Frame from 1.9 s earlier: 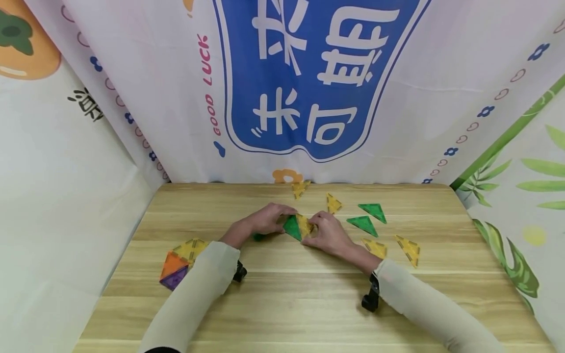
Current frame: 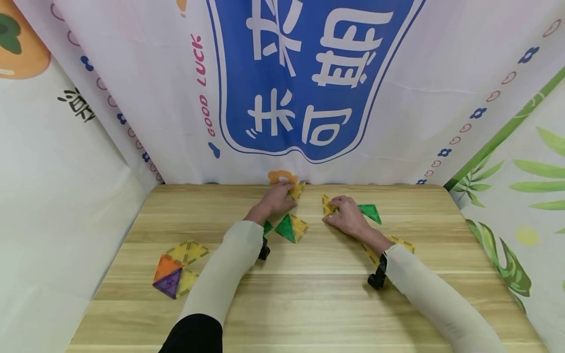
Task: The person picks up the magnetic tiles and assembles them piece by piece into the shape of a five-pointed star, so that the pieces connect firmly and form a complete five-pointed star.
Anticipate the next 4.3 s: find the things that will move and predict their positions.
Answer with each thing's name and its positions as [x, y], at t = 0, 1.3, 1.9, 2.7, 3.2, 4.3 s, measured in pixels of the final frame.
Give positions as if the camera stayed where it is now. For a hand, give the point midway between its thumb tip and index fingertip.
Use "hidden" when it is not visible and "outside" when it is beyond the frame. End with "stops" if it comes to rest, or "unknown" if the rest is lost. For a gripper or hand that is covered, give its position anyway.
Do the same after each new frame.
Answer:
yellow triangular magnetic tile: [297, 190] [305, 202] [307, 205] stops
left hand: [287, 193] [297, 206] [299, 212] [303, 211] [336, 241] [344, 261]
right hand: [317, 211] [314, 210] [312, 211] [323, 210] [346, 220] [353, 225]

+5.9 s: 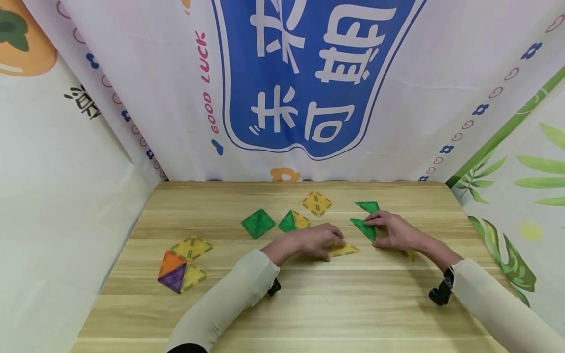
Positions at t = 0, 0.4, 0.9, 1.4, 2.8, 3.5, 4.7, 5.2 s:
yellow triangular magnetic tile: [343, 249] [337, 239] [333, 225] stops
green triangular magnetic tile: [365, 228] [363, 227] [357, 227] [352, 227] stops
yellow triangular magnetic tile: [411, 254] [411, 254] [411, 254] [411, 254] [411, 254] [411, 254] [407, 243] [393, 250]
left hand: [330, 251] [328, 242] [324, 228] [326, 231] [337, 230] [381, 268] [398, 278] [382, 279]
right hand: [359, 233] [358, 234] [352, 234] [346, 233] [361, 218] [371, 215] stops

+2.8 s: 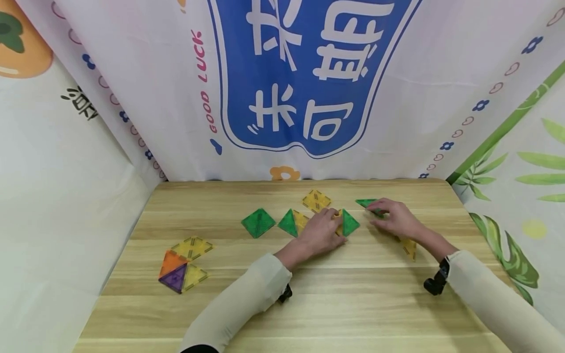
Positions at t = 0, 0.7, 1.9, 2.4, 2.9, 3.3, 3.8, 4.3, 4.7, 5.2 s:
green triangular magnetic tile: [369, 205] [370, 205] [370, 205] [374, 207] [381, 220] [380, 230] [381, 231] [383, 236] [382, 240] [382, 244]
yellow triangular magnetic tile: [409, 247] [409, 247] [407, 242] [393, 249] [371, 250] [364, 255] [362, 263] [357, 269] [355, 271] [349, 264]
left hand: [337, 228] [381, 266] [398, 277] [383, 278] [363, 282] [357, 275] [355, 264] [345, 267] [340, 269] [337, 266]
right hand: [361, 216] [371, 213] [371, 213] [374, 215] [381, 229] [380, 241] [379, 238] [380, 245] [379, 247] [377, 252]

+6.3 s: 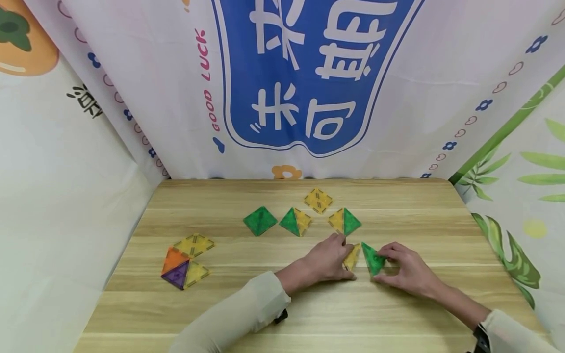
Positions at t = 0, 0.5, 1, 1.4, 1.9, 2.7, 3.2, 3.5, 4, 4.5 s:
yellow, orange and purple tile assembly: [187, 260] [187, 260] [187, 260] [187, 260] [187, 260] [190, 265] [187, 261] [188, 260] [192, 262] [218, 272]
left hand: [346, 263] [347, 261] [348, 261] [334, 255] [283, 245] [211, 241] [186, 246] [186, 247] [189, 250] [209, 260]
right hand: [367, 267] [363, 264] [362, 263] [356, 258] [312, 282] [231, 305] [200, 307] [189, 307] [193, 305] [228, 306]

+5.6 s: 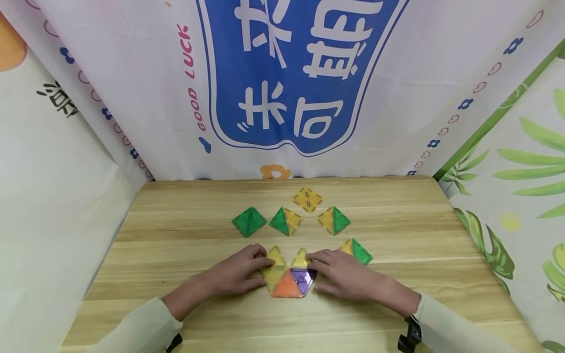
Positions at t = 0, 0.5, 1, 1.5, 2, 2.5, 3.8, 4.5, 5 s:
left hand: [263, 271] [269, 261] [274, 260] [274, 262] [270, 264] [269, 260] [279, 264] [280, 261] [251, 225]
right hand: [301, 276] [298, 262] [292, 260] [292, 262] [292, 264] [295, 261] [293, 259] [289, 258] [275, 230]

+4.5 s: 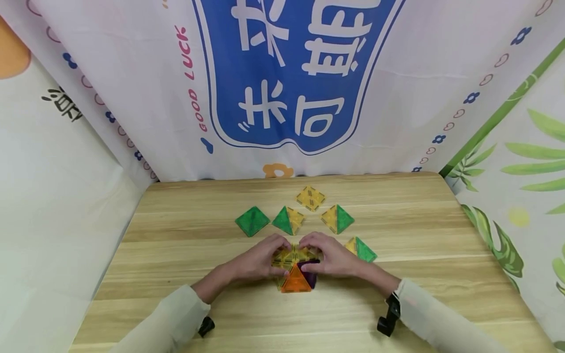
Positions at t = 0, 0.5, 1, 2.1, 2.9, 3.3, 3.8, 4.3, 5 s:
green two-triangle magnetic square: [252, 222] [256, 219] [252, 221] [252, 224] [253, 225] [257, 228] [266, 233] [278, 242] [283, 247]
left hand: [283, 260] [254, 224] [236, 218] [242, 224] [242, 228] [244, 229] [251, 233] [262, 240] [267, 248]
right hand: [291, 257] [277, 230] [259, 219] [255, 219] [254, 220] [257, 220] [266, 225] [277, 232] [282, 238]

